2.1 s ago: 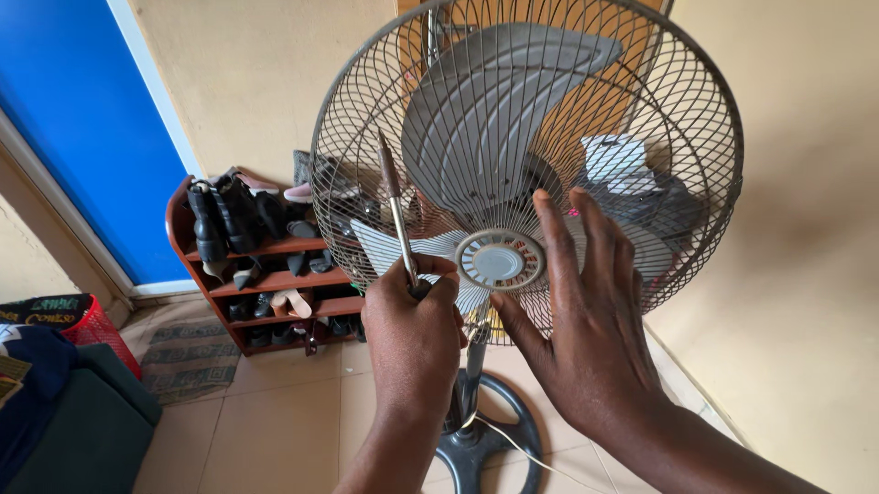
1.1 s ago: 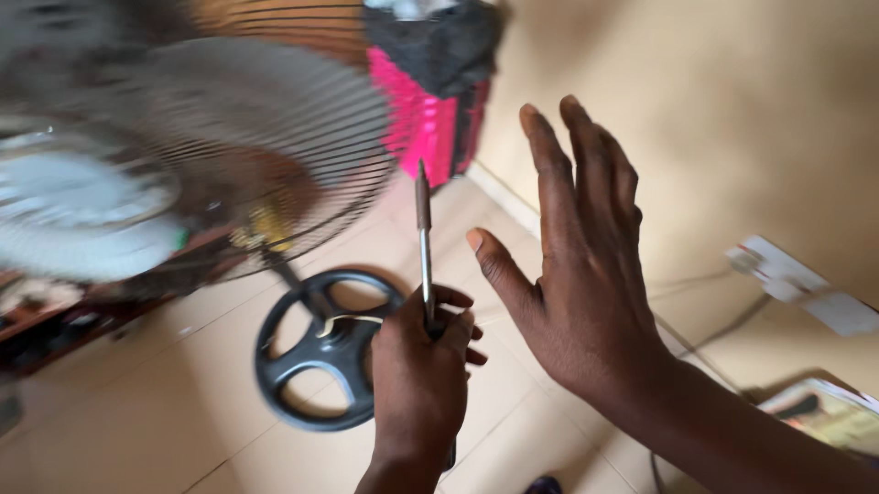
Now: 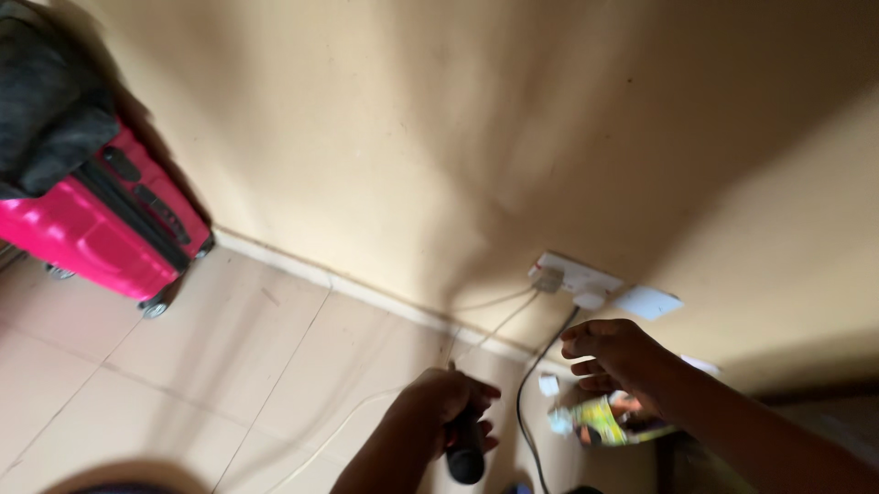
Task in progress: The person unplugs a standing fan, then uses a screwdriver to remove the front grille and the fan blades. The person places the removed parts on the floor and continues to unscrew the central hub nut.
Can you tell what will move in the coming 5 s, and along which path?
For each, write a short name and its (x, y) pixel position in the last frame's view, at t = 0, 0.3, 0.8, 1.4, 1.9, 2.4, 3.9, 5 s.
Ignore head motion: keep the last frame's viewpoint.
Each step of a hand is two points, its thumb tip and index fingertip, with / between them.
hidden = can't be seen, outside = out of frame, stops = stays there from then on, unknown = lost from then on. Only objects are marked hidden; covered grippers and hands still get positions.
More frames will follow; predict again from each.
screwdriver with black and red handle: (463, 432) (502, 332) (519, 302) (537, 299) (542, 298) (543, 295) (370, 431) outside
cream fan plug with cord: (547, 279) (547, 279) (547, 279) (553, 278) (559, 274) (557, 277) (357, 406) hidden
left hand: (481, 402)/(493, 398) (502, 303)/(512, 289) (523, 275)/(521, 271) (553, 268)/(535, 285) (557, 267)/(545, 282) (561, 267)/(544, 279) (335, 402)/(349, 397) unknown
right hand: (570, 350)/(567, 348) (566, 298)/(563, 294) (580, 283)/(574, 288) (591, 278)/(586, 269) (615, 269)/(601, 268) (608, 259)/(604, 258) (396, 376)/(389, 369) unknown

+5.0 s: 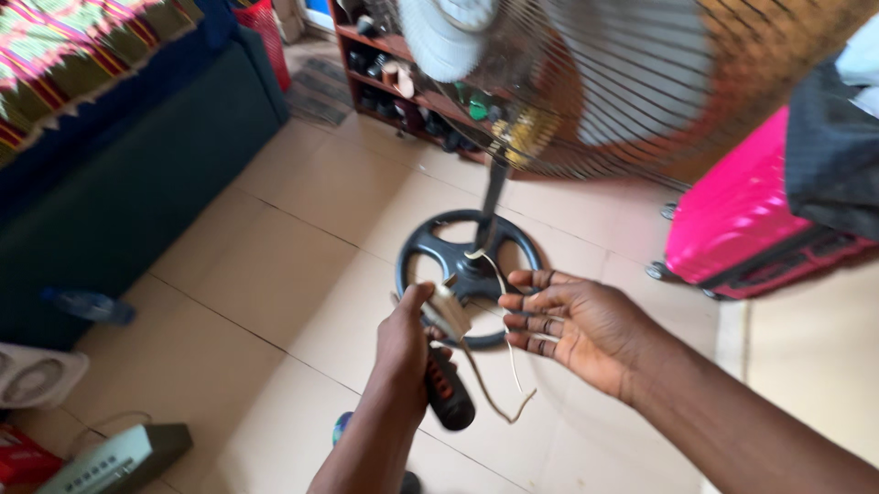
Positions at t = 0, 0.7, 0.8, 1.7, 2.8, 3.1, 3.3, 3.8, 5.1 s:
screwdriver with black and red handle: (433, 366) (213, 231) (217, 224) (292, 242) (182, 103) (201, 46) (218, 4) outside outside
cream fan plug with cord: (444, 312) (236, 194) (246, 193) (308, 237) (204, 132) (204, 132) hidden hidden hidden
left hand: (427, 287)/(441, 310) (250, 187)/(249, 203) (256, 187)/(256, 194) (313, 239)/(308, 236) (214, 73)/(210, 105) (253, 16)/(241, 57) outside/(265, 21) outside outside
right hand: (528, 299)/(514, 279) (279, 195)/(278, 194) (276, 192)/(274, 192) (322, 198)/(324, 205) (234, 106)/(232, 106) (252, 48)/(262, 47) outside outside outside

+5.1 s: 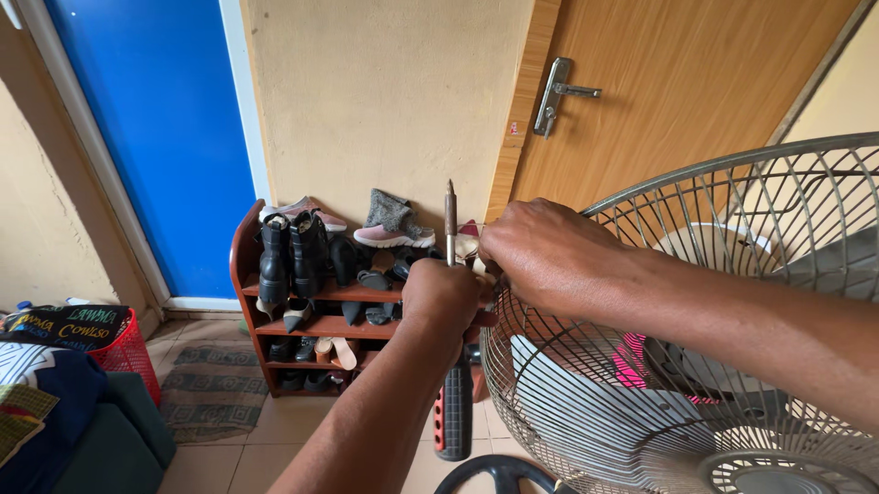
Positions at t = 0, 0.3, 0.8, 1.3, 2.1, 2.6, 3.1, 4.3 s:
screwdriver with black and red handle: (452, 329) (465, 331) (454, 286) (494, 311) outside outside outside outside
left hand: (480, 281)/(484, 294) (499, 272)/(497, 292) (480, 252)/(457, 256) (515, 276)/(515, 281) outside outside outside outside
right hand: (526, 262)/(513, 264) (519, 254)/(488, 252) (514, 261)/(496, 257) (558, 275)/(550, 248) outside outside outside outside

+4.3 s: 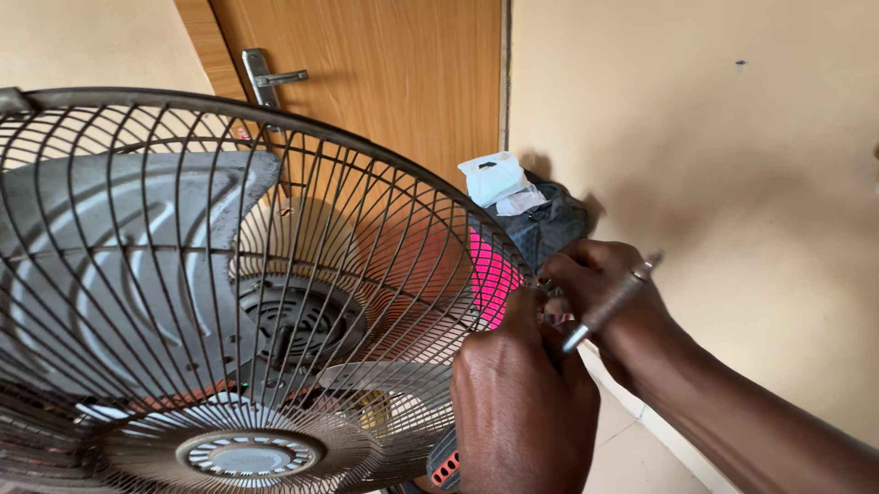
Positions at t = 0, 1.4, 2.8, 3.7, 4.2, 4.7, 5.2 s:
screwdriver with black and red handle: (547, 370) outside outside outside outside (130, 467) outside
round wire front fan grille: (247, 364) (247, 364) (247, 364) (247, 364) (247, 364) (247, 364) (206, 433)
left hand: (557, 333)/(545, 316) outside (423, 484)/(416, 442) (438, 470)/(423, 430) outside (136, 443)/(156, 415) (139, 461)/(175, 445)
right hand: (548, 268)/(542, 280) (530, 439)/(522, 431) (468, 411)/(455, 426) (479, 391)/(479, 392) outside/(450, 484) outside outside

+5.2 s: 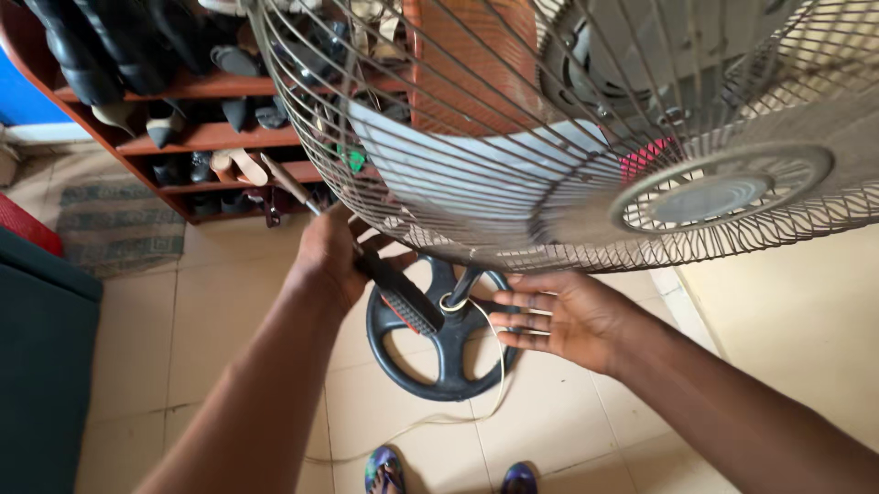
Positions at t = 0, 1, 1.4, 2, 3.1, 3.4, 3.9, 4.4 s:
screwdriver with black and red handle: (360, 255) (348, 285) (284, 271) (240, 273) outside outside outside outside
round wire front fan grille: (673, 158) (771, 139) (666, 150) (709, 128) outside (228, 424) outside outside
left hand: (358, 191)/(384, 189) (338, 210)/(368, 198) (272, 186)/(297, 182) (206, 138)/(260, 178) outside outside outside outside
right hand: (515, 277)/(510, 281) (622, 286)/(621, 287) outside/(812, 236) outside/(843, 196) (581, 142)/(540, 240) (509, 227)/(478, 271) (437, 359)/(435, 326) (406, 449)/(417, 429)

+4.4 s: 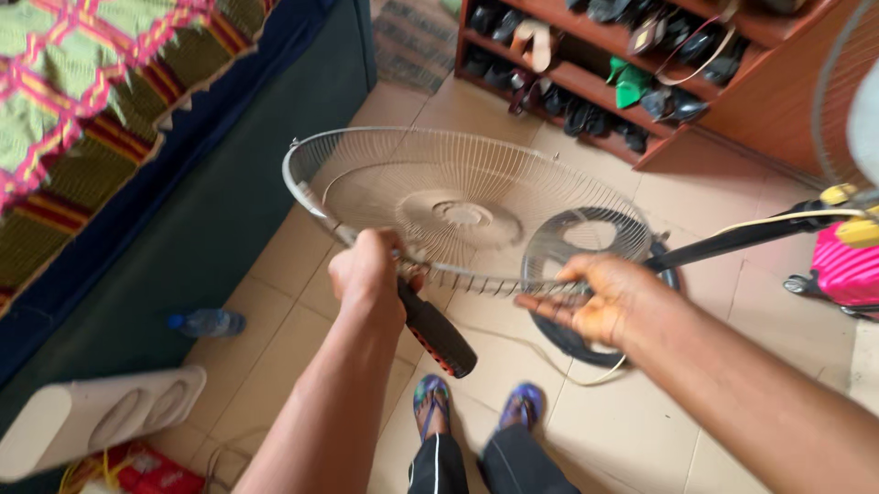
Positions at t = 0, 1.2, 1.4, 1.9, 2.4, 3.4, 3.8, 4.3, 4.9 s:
screwdriver with black and red handle: (405, 299) (357, 319) (355, 321) (387, 297) (407, 297) (460, 296) (555, 270) outside outside
round wire front fan grille: (463, 215) (393, 277) (390, 286) (422, 260) (441, 255) (440, 268) stops
left hand: (390, 239)/(393, 252) (343, 294)/(348, 299) (341, 300)/(346, 305) (383, 275)/(386, 279) (405, 274)/(409, 276) (459, 248)/(477, 254) (566, 210)/(586, 222) outside outside
right hand: (565, 279)/(568, 282) (451, 298)/(446, 313) (440, 309)/(437, 325) (468, 293)/(460, 303) (459, 287)/(467, 299) (487, 216)/(474, 215) (644, 179)/(617, 169) outside outside

